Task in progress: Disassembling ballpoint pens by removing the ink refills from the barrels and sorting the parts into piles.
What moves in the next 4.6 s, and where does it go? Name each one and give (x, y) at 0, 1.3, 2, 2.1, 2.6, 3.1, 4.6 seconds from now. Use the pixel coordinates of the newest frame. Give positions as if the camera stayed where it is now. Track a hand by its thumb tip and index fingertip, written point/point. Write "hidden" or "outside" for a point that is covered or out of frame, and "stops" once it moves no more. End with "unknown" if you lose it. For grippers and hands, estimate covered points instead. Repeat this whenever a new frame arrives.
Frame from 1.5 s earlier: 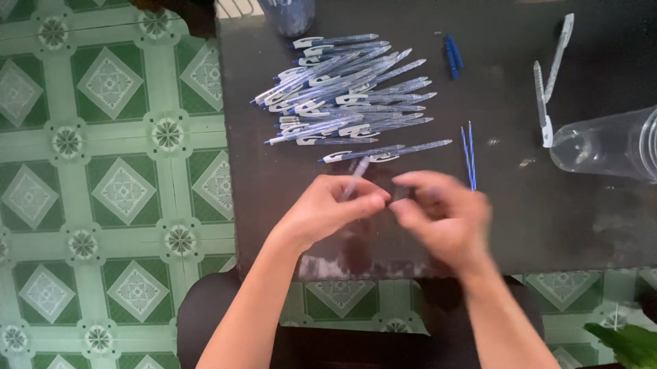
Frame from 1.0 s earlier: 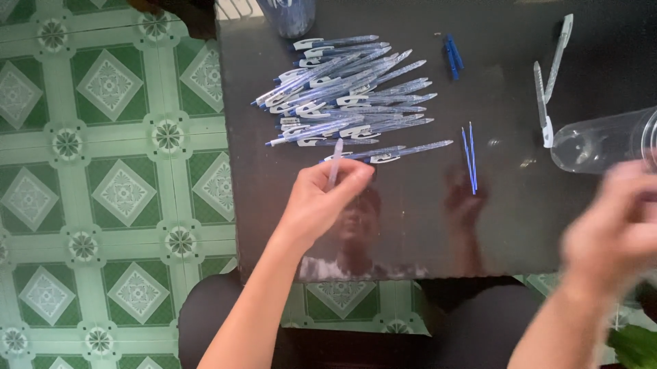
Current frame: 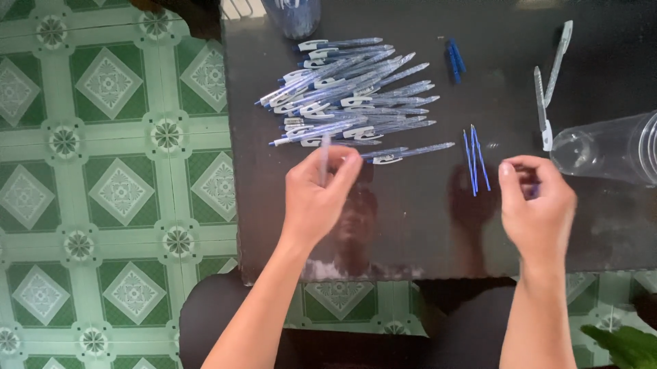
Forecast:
clear pen barrel with white clip: (323, 164) (346, 174) (366, 161) (420, 108) (533, 91) stops
clear ballpoint pen with white clip: (413, 153) (413, 153) (413, 153) (413, 153) (413, 153) (403, 158) (338, 156)
short blue pen plunger: hidden (388, 180) (475, 88) stops
left hand: (361, 164)/(363, 165) (382, 178)/(377, 172) (370, 166)/(374, 145) (376, 168)/(365, 132) (343, 148)/(344, 134) (332, 145)/(334, 136) (336, 151)/(339, 143)
right hand: (504, 169)/(503, 169) (401, 185)/(396, 177) (389, 178)/(382, 175) (434, 140)/(426, 140) (440, 135)/(438, 125) (392, 169)/(398, 153) (376, 191)/(364, 205)

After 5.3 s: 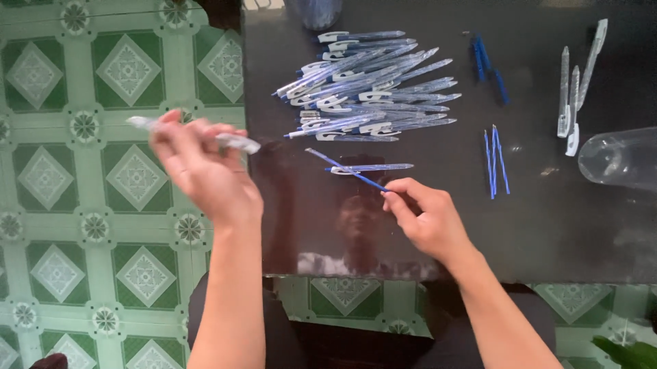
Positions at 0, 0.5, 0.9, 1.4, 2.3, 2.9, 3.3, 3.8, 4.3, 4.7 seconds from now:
clear ballpoint pen with white clip: (193, 134) (318, 149) (326, 150) (350, 158) (395, 186) (411, 221) (377, 191) (351, 176) (387, 199) (354, 170)
thin blue ink refill: (344, 168) (368, 173) (429, 153) (397, 168) (476, 149) stops
short blue pen plunger: (382, 189) (389, 188) hidden hidden hidden hidden hidden hidden (422, 200) (446, 165)
left hand: (168, 124)/(180, 114) (356, 156)/(359, 153) (343, 172)/(347, 171) (382, 175)/(376, 170) (417, 207)/(412, 203) (407, 231)/(401, 227) (408, 218)/(406, 215) (390, 185)/(391, 185) (419, 208)/(416, 202) (386, 170)/(390, 165)
right hand: (391, 194)/(383, 197) (396, 194)/(383, 194) (436, 172)/(422, 170) (407, 179)/(401, 182) (472, 183)/(457, 171) (472, 192)/(457, 178) (417, 213)/(410, 208) (649, 206)/(638, 198) (437, 196)/(435, 173) (474, 149)/(477, 144)

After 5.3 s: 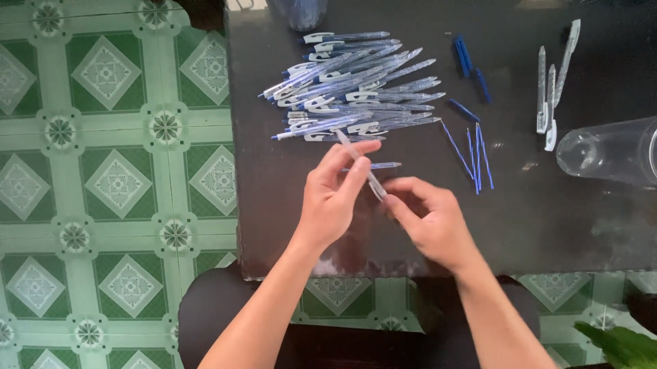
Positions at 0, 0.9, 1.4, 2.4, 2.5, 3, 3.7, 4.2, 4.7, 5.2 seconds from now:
clear ballpoint pen with white clip: (361, 165) (521, 106) stops
clear ballpoint pen with white clip: (368, 166) (359, 160) (354, 159) (298, 146) (312, 154) (288, 146) (360, 185) (350, 168) (346, 171) (296, 149)
thin blue ink refill: hidden hidden hidden (361, 168) (365, 169) (397, 167) (407, 190) (389, 183) (371, 175) (351, 166)
left hand: (363, 160)/(378, 144) (359, 165)/(360, 153) (344, 149)/(350, 148) (327, 143)/(327, 131) (347, 152)/(350, 151) (331, 150)/(330, 155) (390, 210)/(378, 214) (378, 168)/(367, 197) (388, 183)/(386, 171) (341, 149)/(341, 148)
right hand: (389, 198)/(383, 191) (388, 189)/(376, 190) (395, 189)/(378, 204) (396, 191)/(381, 197) (395, 193)/(380, 193) (410, 183)/(398, 184) (382, 216)/(383, 196) (545, 180)/(546, 195) (463, 181)/(455, 178) (390, 200)/(381, 197)

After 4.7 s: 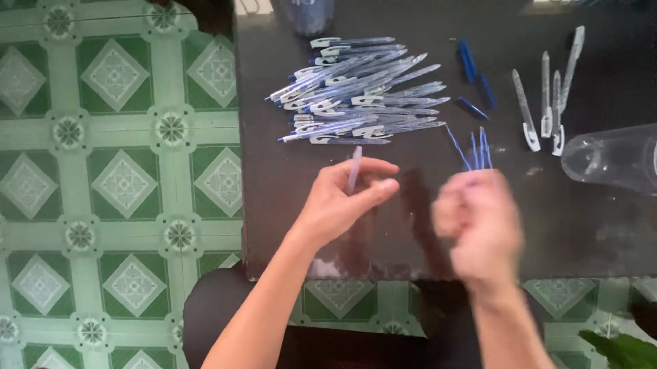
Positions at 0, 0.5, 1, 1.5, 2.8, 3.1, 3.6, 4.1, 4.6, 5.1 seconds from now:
clear ballpoint pen with white clip: (353, 171) (304, 149) (354, 171) (393, 199) (358, 177) (360, 178) (342, 152) (356, 176) (542, 108) (556, 97)
thin blue ink refill: (376, 176) (357, 167) (475, 154) stops
short blue pen plunger: hidden hidden (428, 169) hidden (398, 180) (400, 180) (471, 90) stops
left hand: (394, 184)/(392, 173) (348, 150)/(347, 149) (393, 183)/(390, 180) (423, 216)/(413, 211) (394, 184)/(393, 175) (392, 179)/(392, 175) (346, 146)/(369, 163) (350, 155)/(366, 151) (310, 132)/(323, 125) (309, 129)/(316, 121)
right hand: (468, 184)/(460, 180) (394, 201)/(386, 199) (430, 183)/(429, 184) (464, 187)/(443, 170) (403, 191)/(404, 187) (405, 188)/(405, 185) (484, 110)/(487, 103) (367, 214)/(369, 197) (522, 159)/(513, 151) (405, 150)/(400, 146)

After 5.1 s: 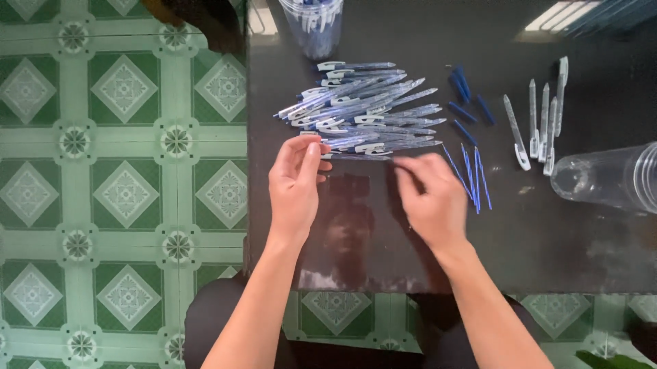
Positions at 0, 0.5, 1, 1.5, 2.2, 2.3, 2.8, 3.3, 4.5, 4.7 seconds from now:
clear ballpoint pen with white clip: (354, 157) (385, 172) (349, 173) (349, 167) (304, 145) (328, 157) (308, 149) (355, 170) (343, 174) (361, 185)
thin blue ink refill: hidden hidden hidden hidden (348, 190) (360, 198) (369, 201) (381, 195) hidden hidden
left hand: (312, 144)/(318, 137) (342, 154)/(350, 166) (343, 164)/(352, 156) (344, 162)/(351, 153) (303, 141)/(305, 135) (324, 147)/(325, 143) (301, 143)/(303, 136) (375, 185)/(375, 180) (363, 169)/(366, 186) (392, 205)/(391, 187)
right hand: (402, 165)/(396, 161) (385, 184)/(377, 178) (367, 214)/(360, 205) (380, 202)/(369, 220) (370, 211)/(366, 217) (369, 213)/(362, 211) (379, 209)/(366, 213) (387, 199)/(375, 209) (656, 248)/(609, 252) (440, 214)/(431, 216)

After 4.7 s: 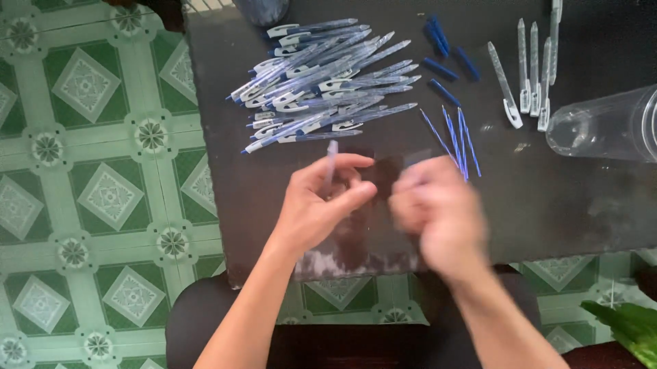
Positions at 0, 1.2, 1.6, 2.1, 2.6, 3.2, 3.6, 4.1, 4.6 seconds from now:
clear ballpoint pen with white clip: (330, 169) (370, 190) (339, 174) (321, 157) (339, 162) (515, 84) (547, 86) stops
clear ballpoint pen with white clip: (284, 133) (284, 133) (284, 133) (284, 133) (284, 133) (284, 133) (280, 131) (323, 158) (321, 156)
short blue pen plunger: hidden (399, 201) (382, 173) (457, 73) stops
left hand: (370, 186)/(368, 166) (398, 214)/(388, 204) (380, 188)/(376, 177) (334, 158)/(359, 160) (346, 160)/(362, 139) (302, 145)/(292, 125) (266, 147)/(272, 135) (338, 170)/(341, 158) (326, 153)/(333, 152)
right hand: (429, 187)/(419, 190) (452, 170)/(422, 155) (386, 175)/(379, 169) (491, 71)/(489, 55) (360, 196)/(353, 186) (519, 115)/(500, 116) (476, 142)/(471, 134) (367, 181)/(356, 194) (367, 182)/(362, 200)

